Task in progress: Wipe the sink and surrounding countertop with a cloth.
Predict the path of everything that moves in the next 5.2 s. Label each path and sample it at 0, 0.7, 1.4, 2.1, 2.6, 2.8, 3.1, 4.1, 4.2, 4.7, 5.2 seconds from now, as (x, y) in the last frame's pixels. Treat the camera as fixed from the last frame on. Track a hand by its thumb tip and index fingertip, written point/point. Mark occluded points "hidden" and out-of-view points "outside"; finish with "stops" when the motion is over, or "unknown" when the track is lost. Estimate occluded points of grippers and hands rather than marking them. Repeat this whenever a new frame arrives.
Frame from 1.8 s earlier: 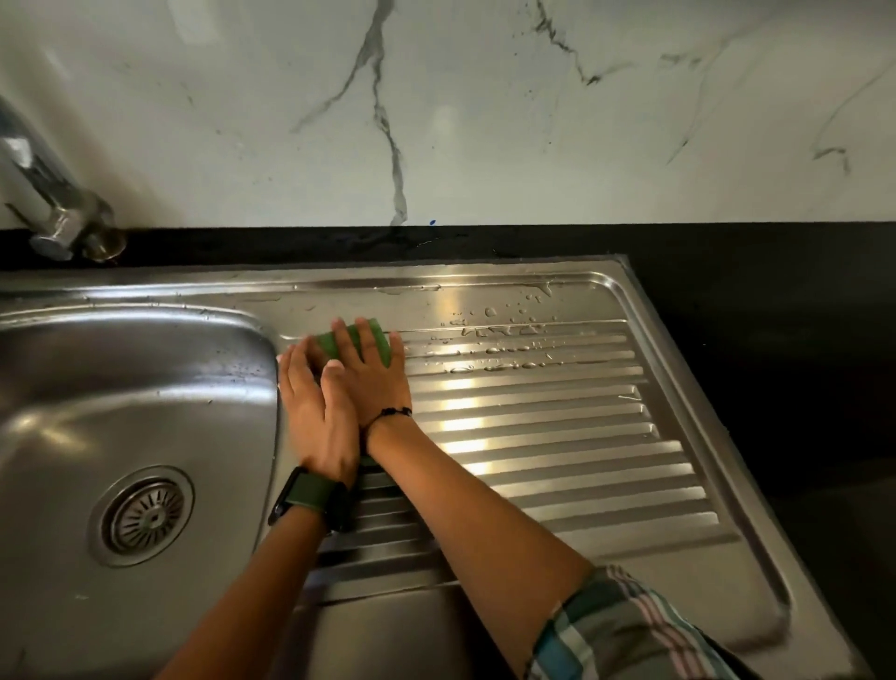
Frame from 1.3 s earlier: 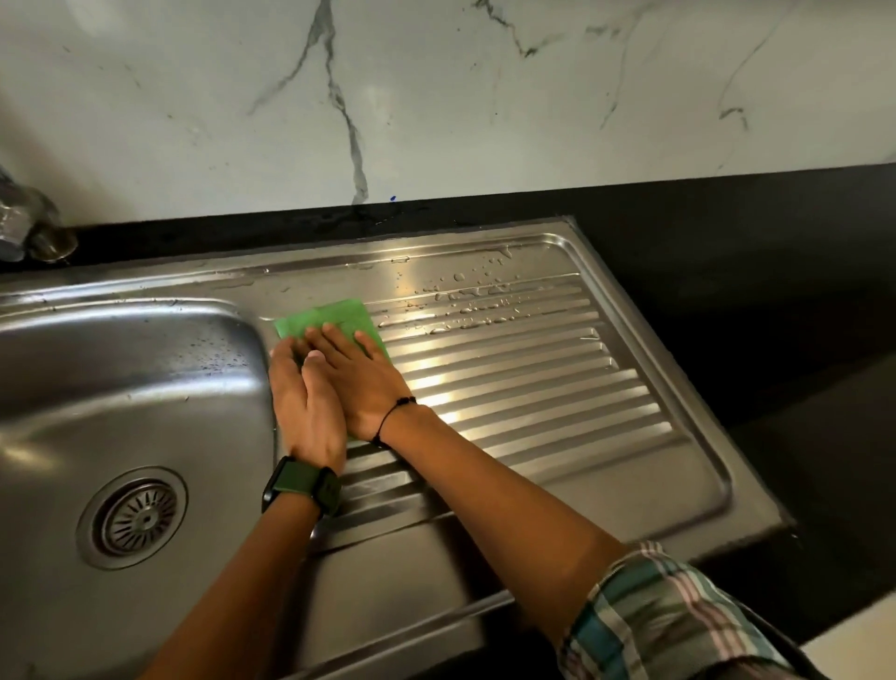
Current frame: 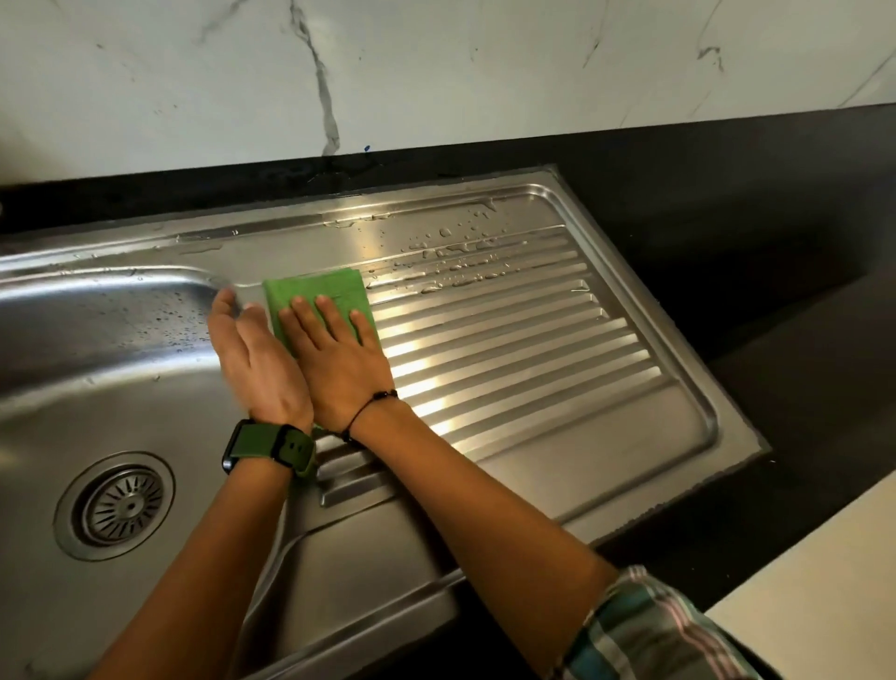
green cleaning cloth: (321, 325) (312, 253) (361, 257) (511, 259) (431, 287) (574, 265) (531, 268) (534, 207) (534, 205) (483, 216) (343, 230)
left hand: (246, 312)/(239, 293) (288, 296)/(284, 273) (328, 282)/(296, 252) (355, 244)/(331, 215) (337, 240)/(313, 215) (339, 242)/(314, 216) (350, 241)/(326, 217) (370, 248)/(343, 217) (369, 247)/(344, 213) (373, 244)/(345, 209) (362, 235)/(337, 214)
right hand: (287, 360)/(287, 305) (282, 282)/(277, 241) (326, 284)/(325, 240) (477, 246)/(500, 223) (432, 316)/(405, 291) (572, 277)/(559, 250) (514, 271)/(500, 252) (544, 201)/(560, 179) (547, 195)/(564, 175) (486, 207)/(501, 189) (348, 238)/(349, 212)

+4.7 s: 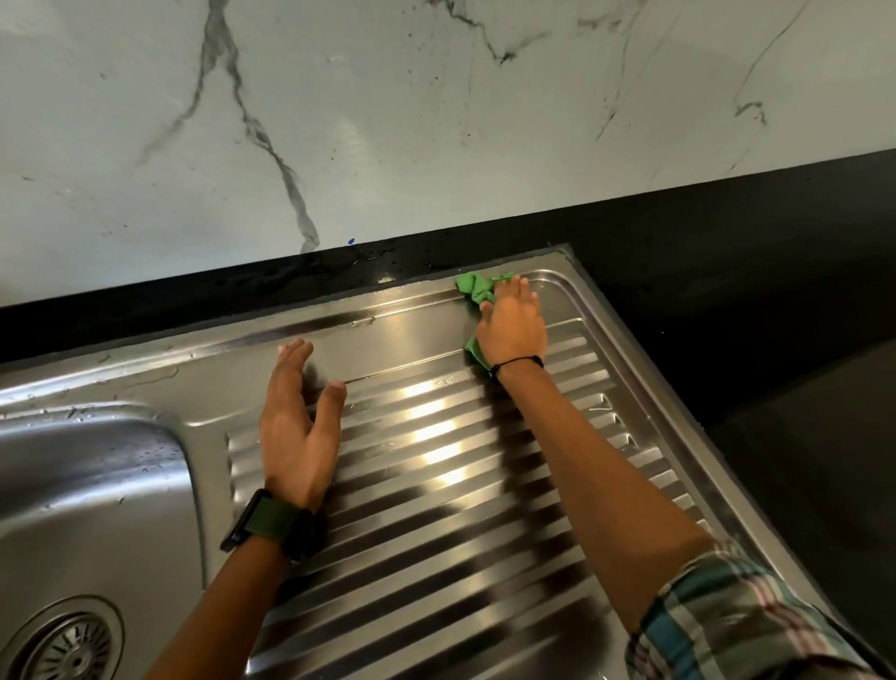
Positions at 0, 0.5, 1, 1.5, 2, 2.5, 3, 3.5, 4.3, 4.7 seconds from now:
green cleaning cloth: (484, 308) (317, 342) (490, 299) (543, 279) (507, 298) (385, 331) (365, 331) (327, 340) (512, 265) (201, 336)
left hand: (338, 381)/(311, 332) (323, 373)/(302, 336) (335, 377)/(304, 335) (336, 380)/(306, 337) (354, 379)/(323, 333) (343, 363)/(306, 327) (323, 385)/(290, 340) (338, 384)/(296, 335) (330, 380)/(282, 334) (259, 385)/(214, 357)
right hand: (486, 301)/(505, 277) (322, 353)/(326, 319) (502, 254)/(504, 238) (517, 286)/(545, 252) (468, 302)/(502, 277) (306, 391)/(278, 359) (398, 311)/(405, 299) (326, 348)/(342, 311) (517, 282)/(531, 258) (202, 362)/(201, 329)

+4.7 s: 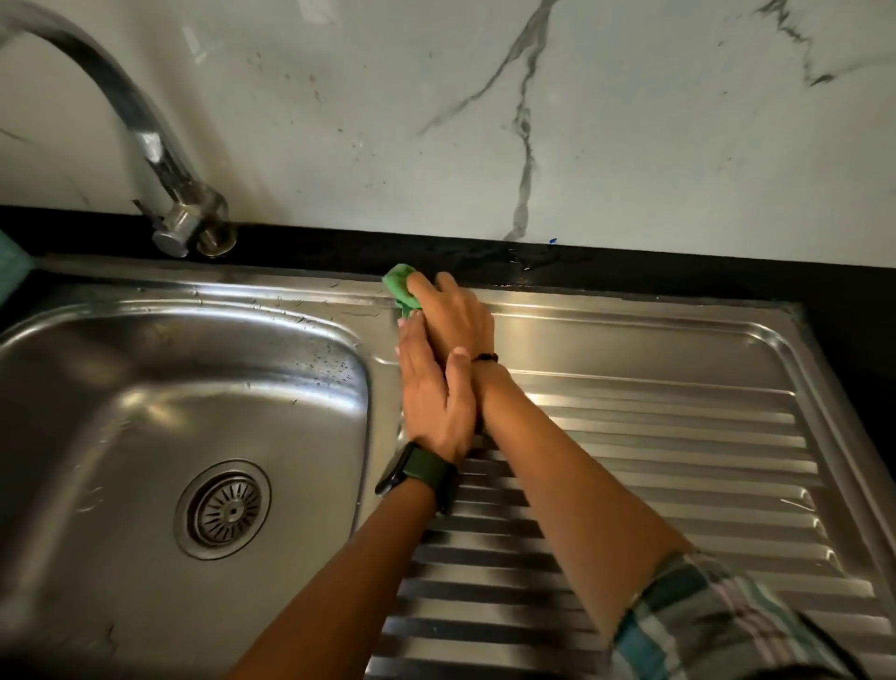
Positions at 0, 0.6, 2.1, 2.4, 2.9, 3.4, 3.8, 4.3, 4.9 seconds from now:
green cleaning cloth: (407, 290) (748, 377) (276, 303) (341, 317) (285, 293) (223, 304) (215, 296) (99, 296) (63, 297)
left hand: (454, 348)/(418, 311) (493, 357)/(472, 318) (385, 358)/(346, 319) (403, 399)/(353, 354) (371, 395)/(321, 373) (237, 372)/(189, 353) (89, 339)/(58, 288) (79, 358)/(29, 293) (74, 392)/(23, 335)
right hand: (403, 312)/(408, 284) (785, 411)/(766, 374) (281, 315)/(242, 284) (339, 328)/(303, 303) (283, 320)/(273, 293) (258, 321)/(247, 296) (249, 343)/(251, 331) (118, 297)/(122, 280) (77, 307)/(75, 278)

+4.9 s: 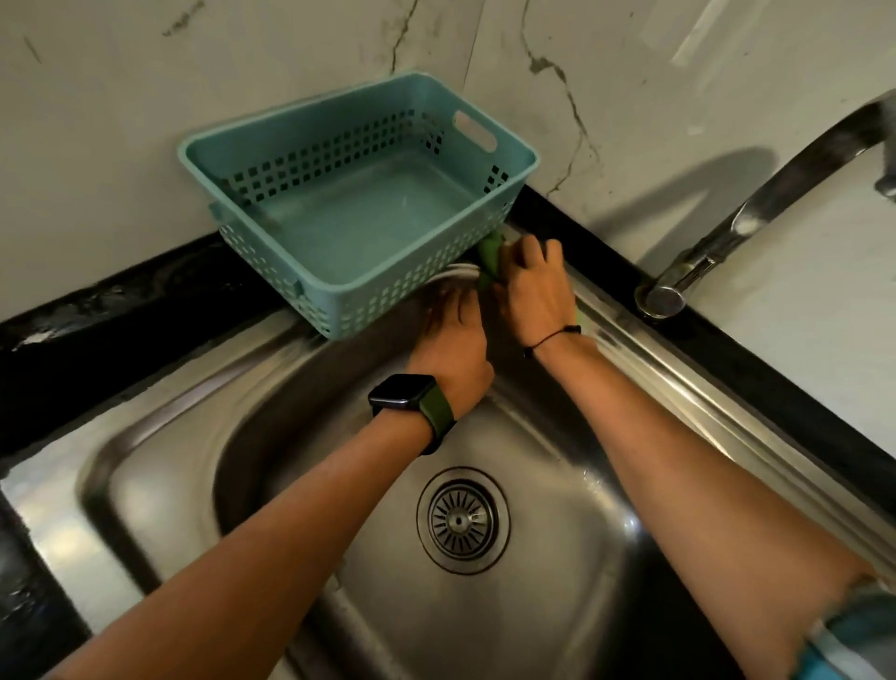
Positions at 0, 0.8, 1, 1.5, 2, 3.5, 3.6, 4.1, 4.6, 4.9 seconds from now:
green cleaning cloth: (496, 261) (696, 417) (581, 322) (739, 455) (849, 606) outside outside outside outside outside
left hand: (468, 353)/(465, 279) (514, 372)/(517, 300) (520, 378)/(525, 304) (677, 495)/(685, 411) outside/(869, 600) outside outside outside outside outside
right hand: (504, 278)/(512, 250) (698, 470)/(719, 433) (601, 348)/(597, 314) (771, 498)/(760, 442) (875, 654)/(864, 593) outside outside outside outside outside

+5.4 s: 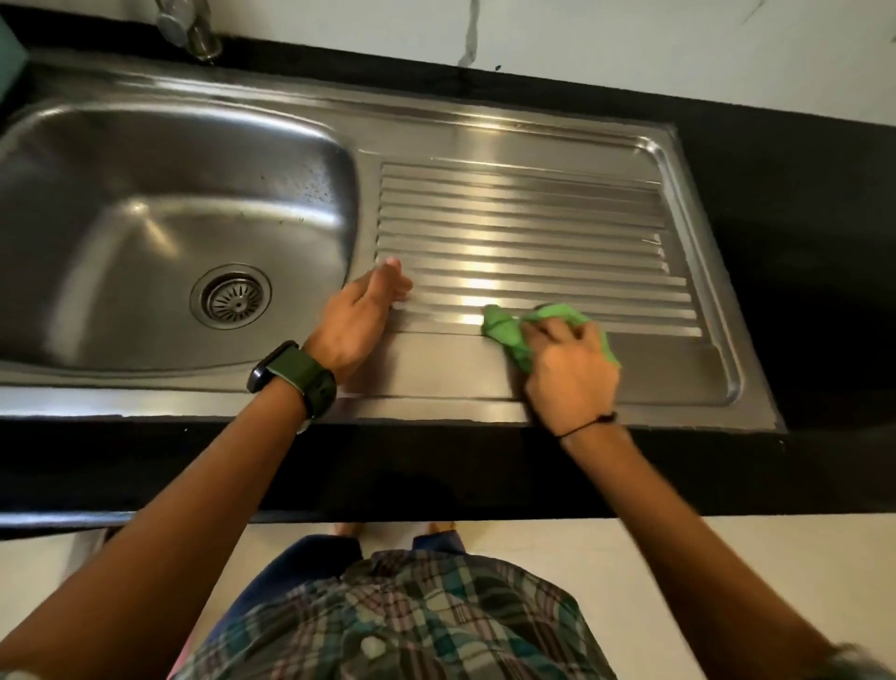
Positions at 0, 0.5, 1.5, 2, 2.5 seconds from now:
green cleaning cloth: (539, 332) (536, 367) (5, 382) outside outside
left hand: (387, 253)/(418, 280) (402, 294)/(418, 317) outside outside outside
right hand: (540, 352)/(524, 321) (566, 394)/(531, 365) (7, 384)/(6, 364) outside outside

